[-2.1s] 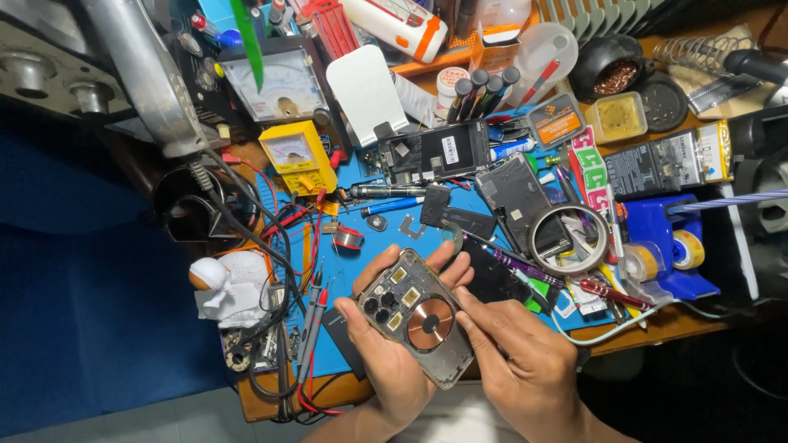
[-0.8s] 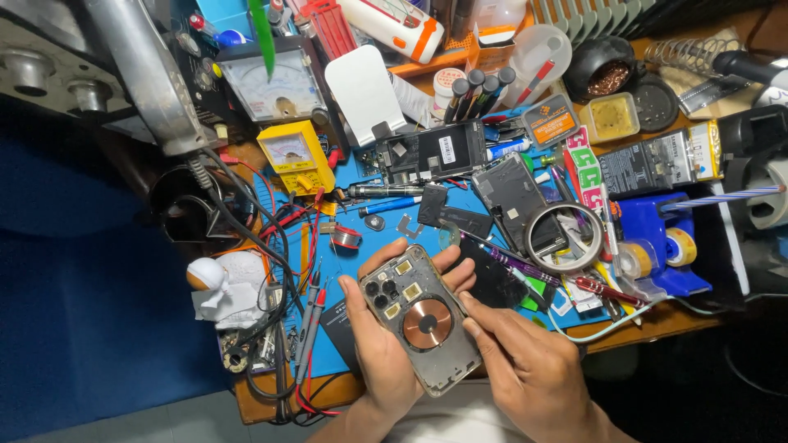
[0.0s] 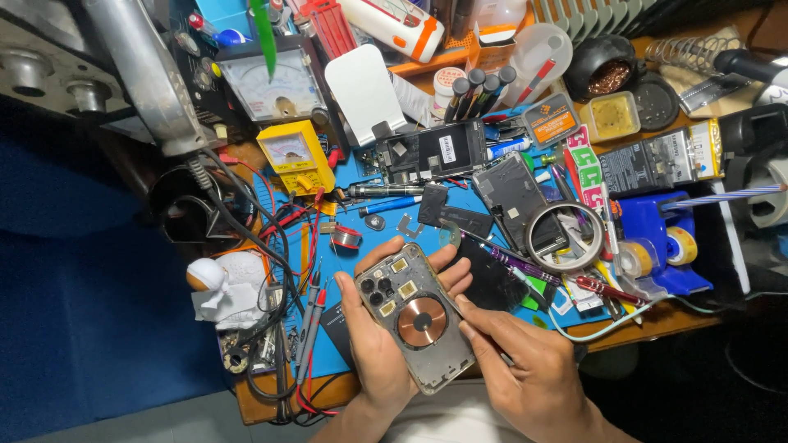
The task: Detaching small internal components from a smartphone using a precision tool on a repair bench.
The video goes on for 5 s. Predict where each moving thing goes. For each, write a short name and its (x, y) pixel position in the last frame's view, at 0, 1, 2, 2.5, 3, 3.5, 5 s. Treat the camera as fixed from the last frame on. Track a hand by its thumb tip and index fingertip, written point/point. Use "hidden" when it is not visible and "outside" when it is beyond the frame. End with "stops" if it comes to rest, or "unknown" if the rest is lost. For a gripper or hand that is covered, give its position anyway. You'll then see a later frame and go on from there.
smartphone chassis with copper coil: (415, 319) (427, 323) (434, 322) (432, 326) (442, 337) (449, 341) (425, 320)
red-handled precision tool: (500, 353) hidden hidden (475, 296) (500, 304) (503, 303) (500, 345)
left hand: (339, 280)/(400, 246) (352, 289)/(415, 253) (362, 280)/(426, 248) (368, 275)/(434, 250) (398, 262)/(463, 257) (408, 266)/(471, 264) (362, 276)/(419, 241)
right hand: (466, 331)/(460, 309) (473, 322)/(468, 303) (487, 316)/(471, 302) (495, 318)/(476, 290) (510, 324)/(503, 302) (526, 312)/(502, 300) (476, 323)/(468, 297)

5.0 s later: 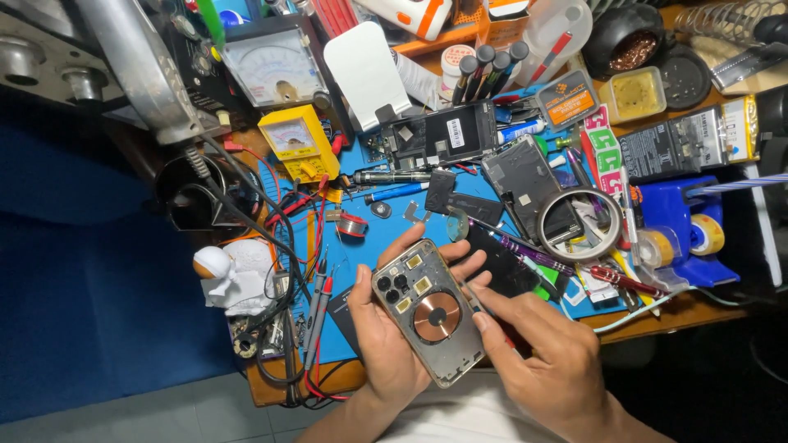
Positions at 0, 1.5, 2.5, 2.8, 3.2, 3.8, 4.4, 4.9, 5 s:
smartphone chassis with copper coil: (430, 313) (432, 322) (440, 324) (430, 319) (436, 324) (443, 331) (435, 322) stops
left hand: (364, 268)/(424, 232) (363, 284)/(427, 247) (371, 289)/(434, 248) (358, 277)/(419, 241) (364, 286)/(427, 249) (374, 290)/(437, 255) (361, 289)/(422, 248) stops
right hand: (482, 317)/(475, 290) (471, 318)/(469, 296) (474, 314)/(472, 300) (473, 320)/(466, 307) (473, 313)/(465, 299) (478, 312)/(468, 287) (480, 325)/(471, 312) (473, 318)/(466, 299) (475, 326)/(469, 306)

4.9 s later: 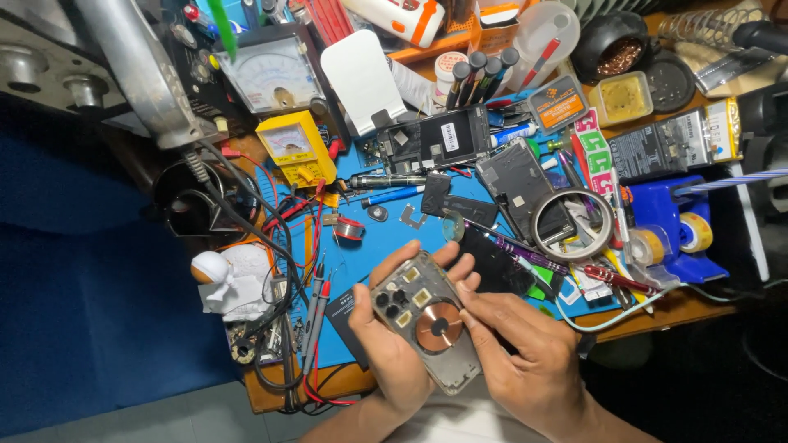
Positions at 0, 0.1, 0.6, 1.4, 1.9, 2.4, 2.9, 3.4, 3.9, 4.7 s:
smartphone chassis with copper coil: (430, 322) (426, 321) (436, 329) (433, 327) (433, 329) (437, 333) (436, 328) (436, 327) (439, 335) (443, 346)
red-handled precision tool: hidden hidden hidden hidden (477, 300) (505, 295) (516, 294) (513, 290) (504, 294) (497, 307)
left hand: (359, 286)/(418, 249) (354, 285)/(415, 245) (368, 301)/(427, 259) (365, 299)/(423, 255) (444, 303)/(437, 244) (455, 304)/(445, 253) (459, 303)/(444, 253) (460, 300)/(445, 254) (451, 294)/(452, 257) (418, 271)/(464, 269)
right hand: (467, 316)/(460, 297) (470, 324)/(463, 304) (470, 321)/(463, 303) (466, 319)/(462, 299) (489, 324)/(478, 287) (521, 305)/(483, 278) (525, 295)/(487, 280) (522, 299)/(483, 285) (531, 295)/(490, 280) (521, 315)/(489, 296)

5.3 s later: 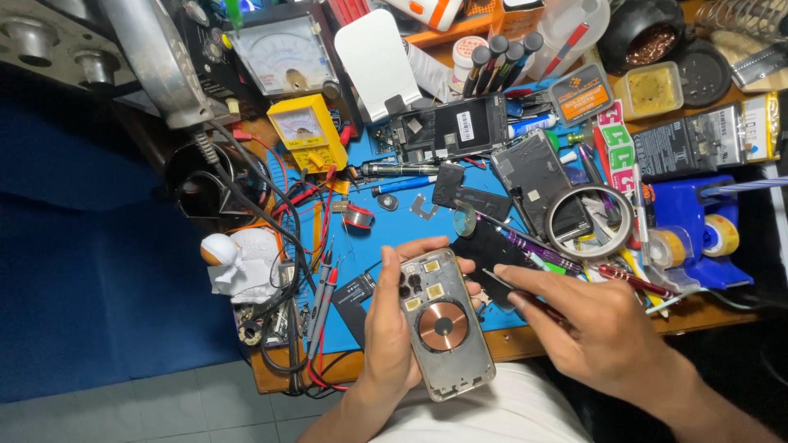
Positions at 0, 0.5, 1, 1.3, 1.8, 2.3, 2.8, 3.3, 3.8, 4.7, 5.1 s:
smartphone chassis with copper coil: (442, 324) (419, 307) (423, 314) (421, 315) (411, 310) (420, 319) (415, 311) (416, 312) (416, 312) (421, 315) (424, 314)
red-handled precision tool: (533, 302) hidden hidden hidden hidden hidden hidden hidden hidden hidden (473, 303)
left hand: (388, 253)/(444, 244) (322, 272)/(406, 232) (342, 281)/(414, 241) (341, 280)/(414, 242) (327, 265)/(400, 233) (344, 277)/(417, 247) (333, 267)/(406, 235) (335, 277)/(405, 239) (334, 268)/(405, 237) (342, 274)/(412, 241) (351, 255)/(420, 234)
right hand: (514, 305)/(504, 272) (471, 322)/(462, 297) (464, 313)/(460, 281) (459, 310)/(457, 281) (465, 325)/(460, 299) (456, 311)/(454, 285) (468, 321)/(462, 298) (466, 320)/(461, 301) (466, 321)/(458, 296) (462, 316)/(456, 296) (481, 314)/(468, 285)

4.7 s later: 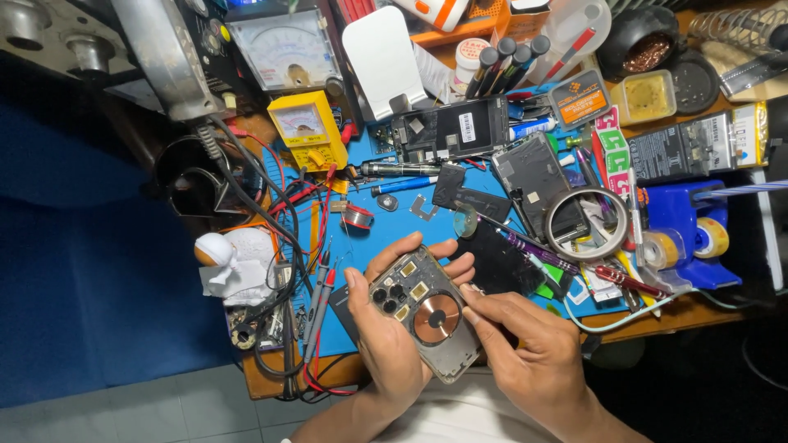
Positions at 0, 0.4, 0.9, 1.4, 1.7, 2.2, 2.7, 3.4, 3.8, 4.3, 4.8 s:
smartphone chassis with copper coil: (428, 315) (430, 314) (439, 317) (448, 319) (446, 313) (441, 310) (443, 313) stops
red-handled precision tool: hidden (478, 303) (495, 299) (510, 286) (495, 294) (507, 282) (500, 287) (490, 295) hidden hidden hidden
left hand: (349, 274)/(418, 240) (356, 254)/(425, 233) (372, 247)/(440, 235) (383, 263)/(455, 246) (390, 256)/(454, 240) (375, 252)/(443, 228) (377, 266)/(448, 238) (386, 256)/(458, 239) (386, 263)/(454, 238) (389, 269)/(456, 243) (384, 264)/(451, 239)
right hand: (468, 316)/(463, 296) (487, 314)/(473, 285) (507, 313)/(483, 286) (471, 285)/(472, 291) (479, 285)/(481, 289) (513, 294)/(495, 258) (482, 310)/(478, 279) (502, 302)/(483, 275) (489, 305)/(484, 284) (484, 302)/(482, 283) (486, 304)/(483, 290)

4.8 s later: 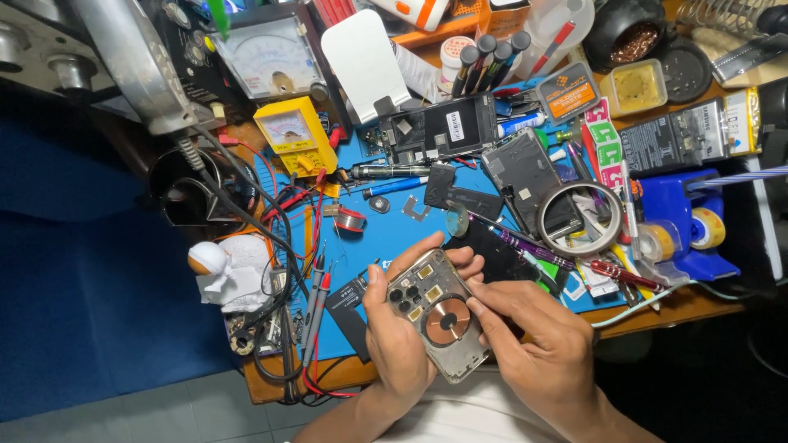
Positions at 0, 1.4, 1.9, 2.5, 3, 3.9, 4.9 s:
smartphone chassis with copper coil: (440, 315) (444, 317) (451, 326) (448, 323) (452, 330) (449, 339) (453, 347)
red-handled precision tool: hidden hidden hidden hidden hidden (506, 283) (522, 286)
left hand: (373, 267)/(441, 239) (373, 284)/(440, 243) (389, 290)/(456, 255) (382, 288)/(450, 254) (392, 288)/(459, 260) (407, 255)/(484, 263) (424, 255)/(501, 281)
right hand: (477, 304)/(472, 289) (477, 306)/(469, 287) (475, 301)/(469, 285) (472, 312)/(470, 293) (475, 308)/(471, 290) (543, 302)/(493, 265) (537, 299)/(524, 290)

